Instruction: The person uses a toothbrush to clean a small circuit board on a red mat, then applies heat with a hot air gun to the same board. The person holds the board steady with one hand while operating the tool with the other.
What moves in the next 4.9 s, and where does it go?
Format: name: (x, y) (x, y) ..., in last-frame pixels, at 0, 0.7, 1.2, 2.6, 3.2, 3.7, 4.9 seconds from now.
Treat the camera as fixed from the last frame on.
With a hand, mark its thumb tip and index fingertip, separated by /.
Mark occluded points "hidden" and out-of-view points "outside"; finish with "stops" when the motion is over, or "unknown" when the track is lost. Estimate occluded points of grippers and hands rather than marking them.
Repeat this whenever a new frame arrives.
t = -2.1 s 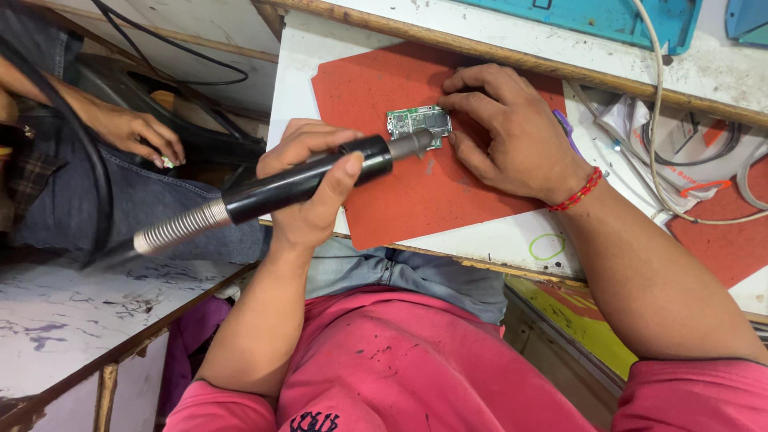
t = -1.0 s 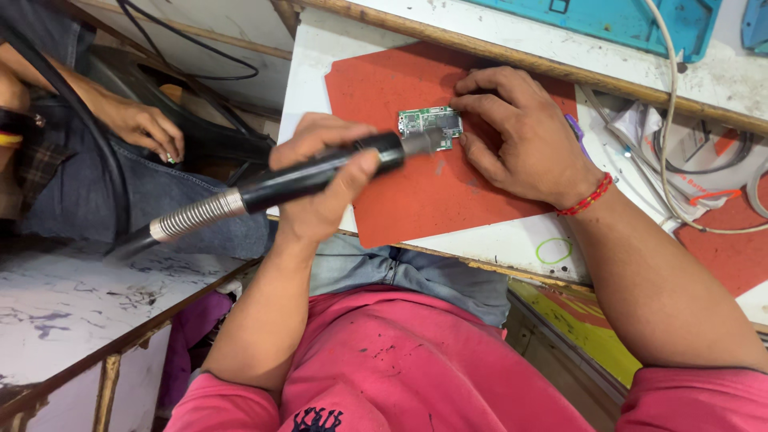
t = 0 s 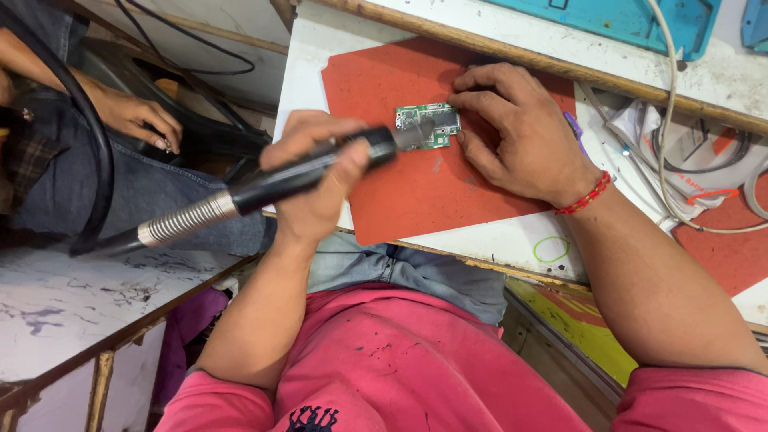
black hot air gun: (288, 179) (278, 178) (279, 171) (285, 172) (288, 176) (289, 176) (309, 182)
left hand: (360, 144)/(351, 126) (351, 136)/(341, 119) (353, 140)/(342, 119) (362, 140)/(346, 116) (366, 148)/(352, 125) (363, 145)/(351, 124) (373, 157)/(359, 132)

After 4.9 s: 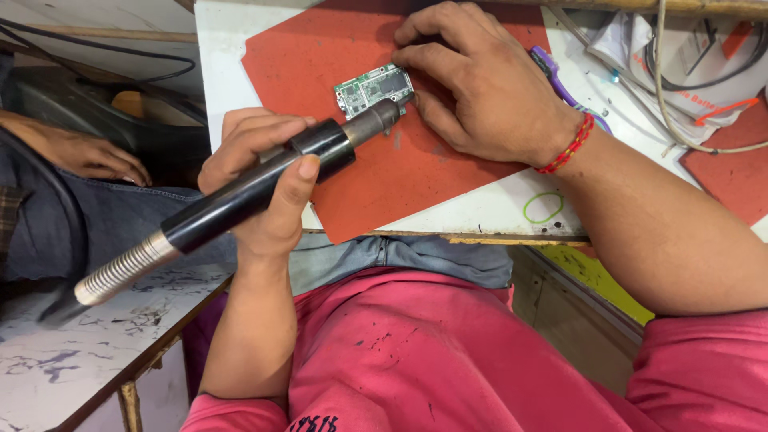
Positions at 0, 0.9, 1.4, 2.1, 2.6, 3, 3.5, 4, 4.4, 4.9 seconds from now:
black hot air gun: (240, 197) (218, 195) (230, 194) (232, 200) (227, 198) (225, 203) (230, 201) (203, 198) (211, 204) (207, 193)
left hand: (303, 155)/(288, 127) (290, 148)/(276, 124) (300, 153)/(287, 129) (304, 155)/(290, 135) (293, 148)/(277, 125) (297, 156)/(276, 134) (290, 150)/(274, 126) (274, 143)/(269, 120) (278, 149)/(270, 124) (277, 135)/(267, 112)
right hand: (419, 97)/(405, 65) (414, 103)/(391, 64) (413, 105)/(383, 63) (409, 111)/(381, 67) (407, 102)/(383, 59) (407, 97)/(389, 54) (402, 96)/(380, 54) (407, 95)/(386, 57) (414, 88)/(397, 57) (423, 85)/(399, 56)

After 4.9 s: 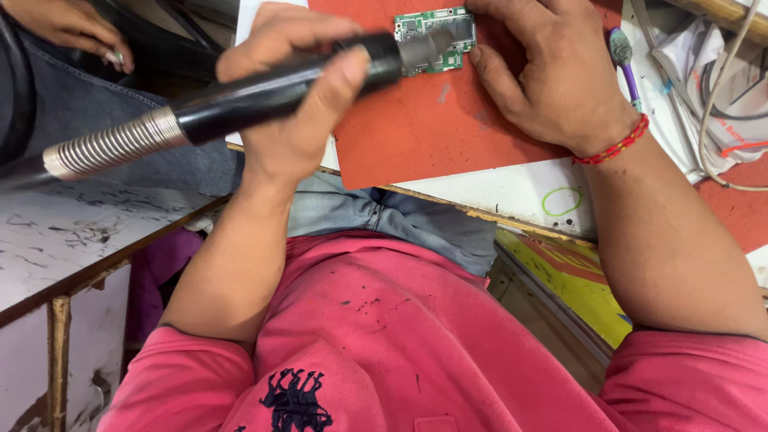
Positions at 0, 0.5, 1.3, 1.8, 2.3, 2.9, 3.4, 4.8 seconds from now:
left hand: (357, 51)/(345, 26) (358, 44)/(341, 10) (355, 55)/(338, 20) (361, 69)/(343, 37) (362, 66)/(341, 33) (365, 60)/(344, 27) (348, 59)/(338, 31) (359, 67)/(344, 48)
right hand: (495, 53)/(483, 15) (497, 50)/(486, 11) (497, 52)/(485, 10) (502, 47)/(488, 9) (497, 48)/(485, 10) (493, 47)/(485, 12) (480, 60)/(475, 5) (479, 59)/(471, 6)

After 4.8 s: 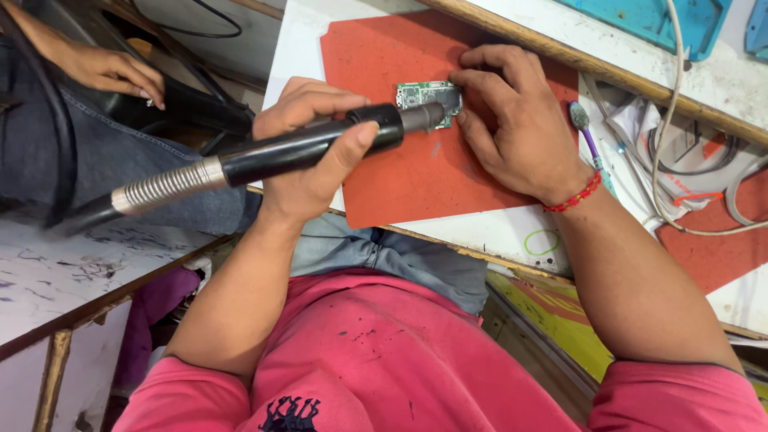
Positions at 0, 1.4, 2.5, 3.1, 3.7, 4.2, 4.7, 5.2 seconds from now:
black hot air gun: (286, 151) (281, 150) (265, 140) (276, 158) (275, 155) (284, 160) (281, 158) (270, 156)
left hand: (366, 123)/(353, 107) (364, 127)/(351, 106) (348, 122)/(345, 106) (359, 128)/(350, 111) (361, 127)/(351, 108) (366, 129)/(355, 110) (364, 124)/(355, 111) (351, 123)/(344, 108)
right hand: (465, 117)/(458, 76) (463, 119)/(461, 87) (468, 122)/(466, 90) (471, 126)/(466, 87) (470, 129)/(464, 88) (468, 129)/(461, 88) (467, 129)/(462, 88) (469, 136)/(461, 95)

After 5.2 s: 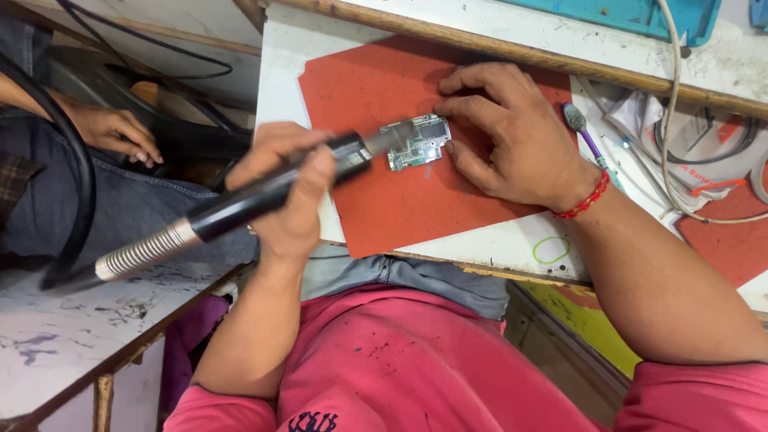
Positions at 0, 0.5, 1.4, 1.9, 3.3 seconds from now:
black hot air gun: (258, 197) (249, 195) (255, 188) (260, 192) outside
left hand: (330, 156)/(324, 139) (325, 159)/(321, 147) (335, 156)/(326, 138) (345, 166)/(332, 140) outside
right hand: (456, 146)/(441, 107) (453, 144)/(441, 108) (452, 143)/(439, 110) (453, 148)/(439, 96) (468, 173)/(515, 88)

